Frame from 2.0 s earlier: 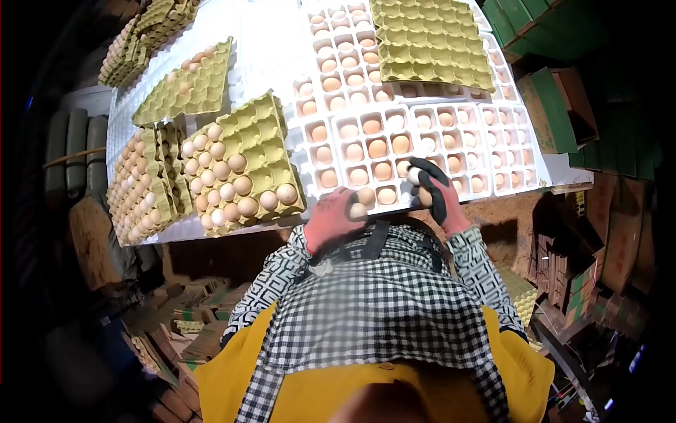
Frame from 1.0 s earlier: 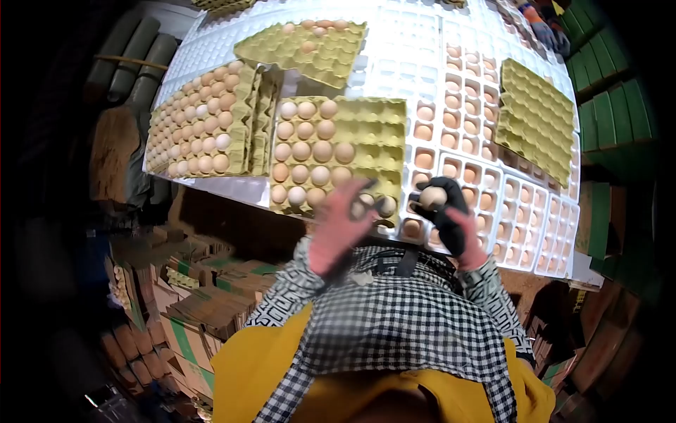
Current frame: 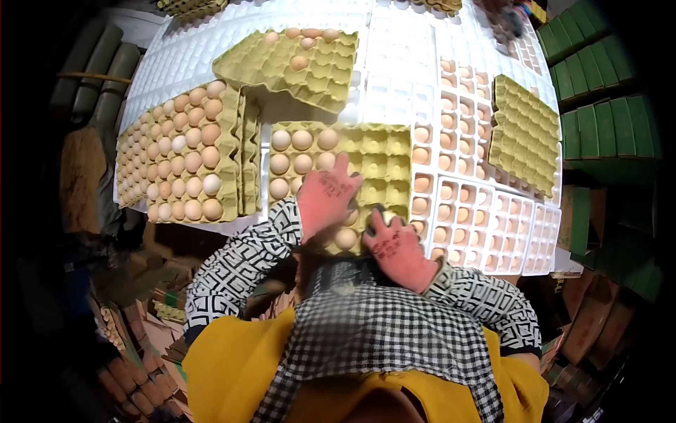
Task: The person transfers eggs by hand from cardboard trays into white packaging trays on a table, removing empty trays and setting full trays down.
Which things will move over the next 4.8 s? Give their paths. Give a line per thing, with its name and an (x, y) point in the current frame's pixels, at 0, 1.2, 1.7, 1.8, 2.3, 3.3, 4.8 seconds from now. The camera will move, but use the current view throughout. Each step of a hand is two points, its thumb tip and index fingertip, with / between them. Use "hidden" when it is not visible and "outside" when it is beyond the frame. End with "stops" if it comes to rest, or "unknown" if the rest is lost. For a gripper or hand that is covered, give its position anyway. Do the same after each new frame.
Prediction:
green cardboard egg tray: (341, 185) (341, 185) (341, 185) (341, 185) (341, 185) (341, 185) (363, 192)
pale eggs: hidden hidden (348, 151) (339, 141) (309, 109) (402, 50) hidden
egg: hidden hidden (278, 140) (278, 140) (245, 152) hidden hidden
left hand: (347, 200)/(353, 180) (355, 83)/(360, 68) (305, 174)/(296, 150) (303, 175)/(294, 153) (234, 137)/(245, 130) (389, 50)/(383, 39) (318, 179)/(316, 162)
right hand: (378, 244)/(372, 233) (413, 122)/(413, 103) (346, 170)/(350, 137) (337, 154)/(341, 113) (310, 119)/(309, 90) (405, 56)/(415, 49) (382, 186)/(379, 187)

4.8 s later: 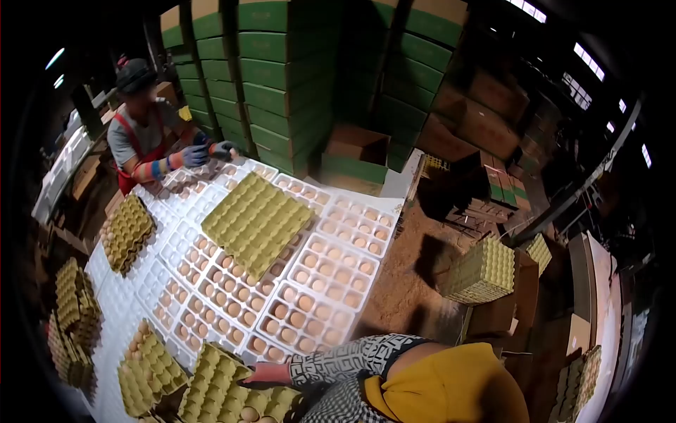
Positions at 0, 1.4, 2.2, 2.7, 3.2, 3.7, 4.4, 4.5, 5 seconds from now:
green cardboard egg tray: (238, 397) (294, 305) stops
pale eggs: hidden (286, 303) (210, 338) hidden hidden hidden hidden hidden hidden
pair of eggs: hidden hidden hidden (294, 329) (301, 306) (322, 286) (189, 313) (172, 305) hidden
pair of eggs: hidden hidden hidden (280, 358) (304, 350) (272, 371) (204, 381) (203, 380) (205, 390)
left hand: outside/(199, 417) (268, 349)/(255, 340) (191, 360)/(185, 358) (249, 358)/(233, 345) (301, 351)/(290, 342) (286, 370)/(271, 356) (213, 379)/(195, 381) (211, 379)/(193, 383) (210, 386)/(194, 382)
right hand: (241, 382)/(248, 378) (283, 307)/(272, 303) (216, 346)/(209, 337) (292, 307)/(273, 291) (311, 309)/(295, 296) (331, 287)/(312, 281) (197, 315)/(189, 300) (176, 312)/(172, 293) (179, 361)/(172, 350)

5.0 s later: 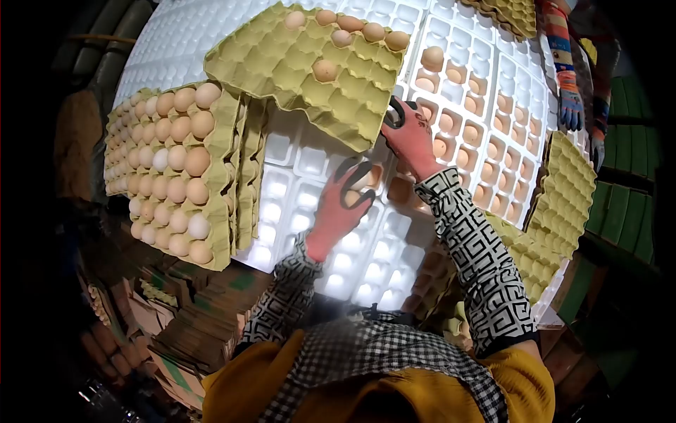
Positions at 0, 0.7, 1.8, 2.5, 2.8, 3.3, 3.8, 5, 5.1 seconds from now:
green cardboard egg tray: (502, 264) (502, 264) (502, 264) (502, 264) (491, 280) (526, 270) (573, 193) (565, 197) (565, 197)
green cardboard egg tray: hidden hidden hidden hidden hidden (481, 250) (492, 284) (485, 276) (485, 276)
egg: (467, 321) (467, 321) (467, 321) (480, 324) (415, 262) (398, 227) stops
pair of eggs: hidden hidden hidden hidden hidden hidden (528, 250) (529, 246) (542, 253)
left hand: (370, 195)/(364, 165) (349, 154)/(344, 137) (461, 127)/(462, 95) (465, 353)/(495, 322) (426, 284)/(434, 258) (429, 289)/(435, 264) (455, 297)/(447, 266) (509, 250)/(525, 233) (515, 254)/(528, 238)
right hand: (381, 119)/(392, 101) (425, 73)/(436, 48) (542, 283)/(559, 265) (477, 348)/(499, 325) (496, 328)/(524, 311) (566, 334)/(572, 324) (558, 249)/(559, 245) (532, 255)/(549, 245) (551, 268)/(557, 259)

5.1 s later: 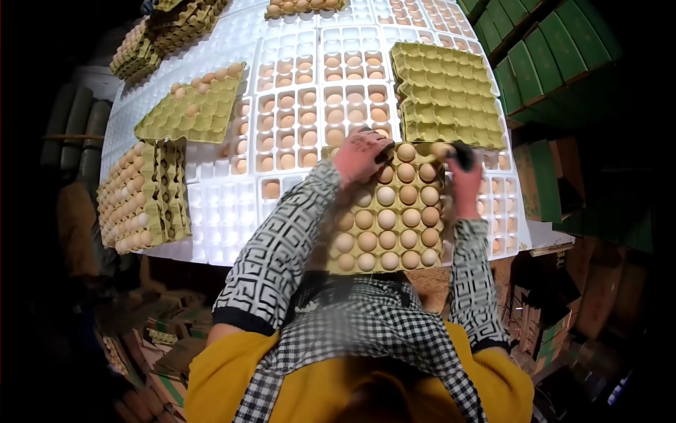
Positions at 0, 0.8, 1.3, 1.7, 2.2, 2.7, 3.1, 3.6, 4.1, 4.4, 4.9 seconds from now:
pair of eggs: (440, 152) (412, 149) (367, 175) (235, 168) hidden hidden hidden hidden hidden hidden hidden
pair of eggs: (382, 155) (339, 147) (239, 189) hidden hidden hidden hidden hidden hidden hidden hidden
pair of eggs: hidden hidden hidden hidden hidden hidden (435, 183) (475, 170) (423, 176) (288, 196) hidden
brown eggs: hidden hidden hidden hidden hidden hidden hidden (343, 198) (275, 234) (266, 211) hidden
left hand: (385, 161)/(391, 139) (355, 157)/(357, 138) (254, 200)/(237, 183) (217, 203)/(203, 188) (211, 179)/(197, 170) (247, 179)/(239, 159) (338, 171)/(346, 147) (336, 214)/(340, 187) (277, 243)/(271, 229) (271, 221)/(257, 205) (253, 212)/(247, 195)
right hand: (449, 154)/(453, 143) (398, 160)/(401, 143) (359, 188)/(365, 163) (230, 191)/(224, 179) (192, 172)/(183, 159) (307, 176)/(329, 153) (440, 177)/(434, 165) (477, 175)/(474, 150) (421, 193)/(424, 166) (300, 209)/(285, 205) (299, 232)/(293, 211)

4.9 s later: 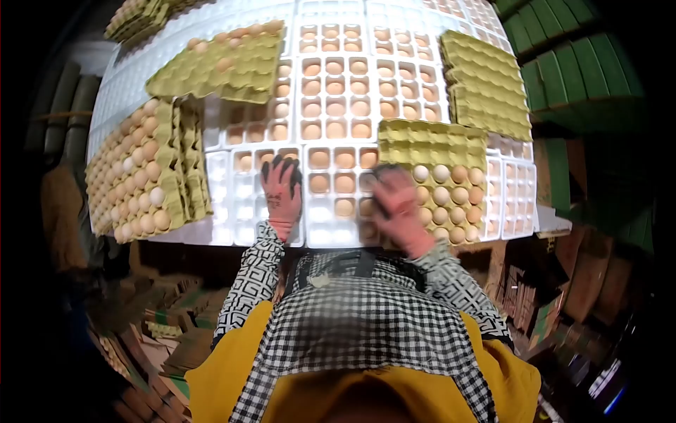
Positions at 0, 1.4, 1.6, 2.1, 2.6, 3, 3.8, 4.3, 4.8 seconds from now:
brown eggs: hidden (380, 224) (308, 242) (268, 246) hidden hidden hidden hidden hidden
pale eggs: hidden (443, 197) (447, 192) (318, 209) hidden hidden hidden hidden hidden
pair of eggs: hidden hidden hidden hidden hidden (476, 176) (510, 194) (491, 189) (265, 184)
pair of eggs: hidden hidden hidden hidden hidden hidden (446, 215) (348, 198) (249, 185)
left hand: (297, 185)/(292, 165) (379, 230)/(373, 212) (313, 247)/(305, 235) (275, 241)/(271, 228) (289, 244)/(279, 229) (418, 239)/(426, 214) (444, 226)/(442, 205) (403, 227)/(396, 212) (255, 194)/(241, 180)
right hand: (372, 207)/(369, 183) (454, 200)/(450, 194) (452, 205)/(454, 188) (344, 236)/(328, 232) (285, 229)/(271, 210) (450, 194)/(464, 186) (514, 197)/(510, 185) (490, 201)/(493, 194) (282, 191)/(277, 174)

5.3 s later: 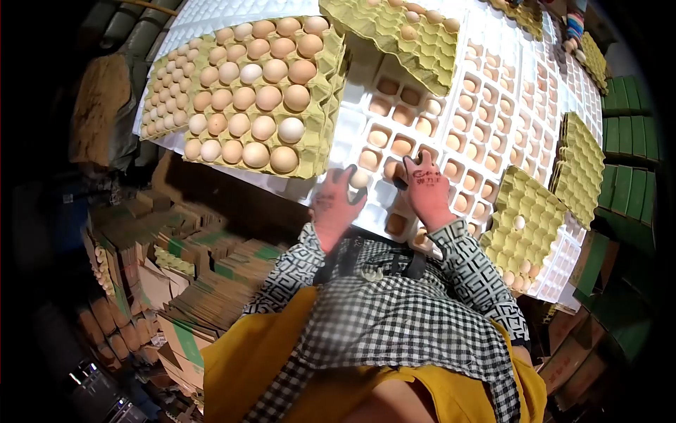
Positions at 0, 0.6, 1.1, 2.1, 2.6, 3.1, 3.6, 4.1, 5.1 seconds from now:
green cardboard tray with a few eggs: (401, 37) (401, 37) (401, 37) (401, 37) (400, 35) (395, 33) (505, 80) (538, 109) (568, 161)
white egg: (520, 222) (520, 222) (520, 222) (447, 18) (416, 26) (413, 23) (521, 77) (551, 110) (575, 156)
brown egg: hidden hidden (539, 273) (543, 268) (547, 258) (550, 231) hidden hidden (557, 236)
left hand: (363, 196)/(352, 169) (358, 201)/(358, 183) (517, 246)/(533, 220) (467, 32)/(455, 11) outside outside/(345, 5) (458, 55)/(447, 42) (495, 104)/(493, 89) (552, 242)/(557, 232)
right hand: (408, 186)/(405, 164) (399, 228)/(401, 203) (550, 277)/(559, 265) (540, 277)/(551, 264) (542, 267)/(553, 254) (446, 61)/(442, 68) (548, 121)/(552, 114) (570, 191)/(574, 180) (544, 274)/(542, 267)

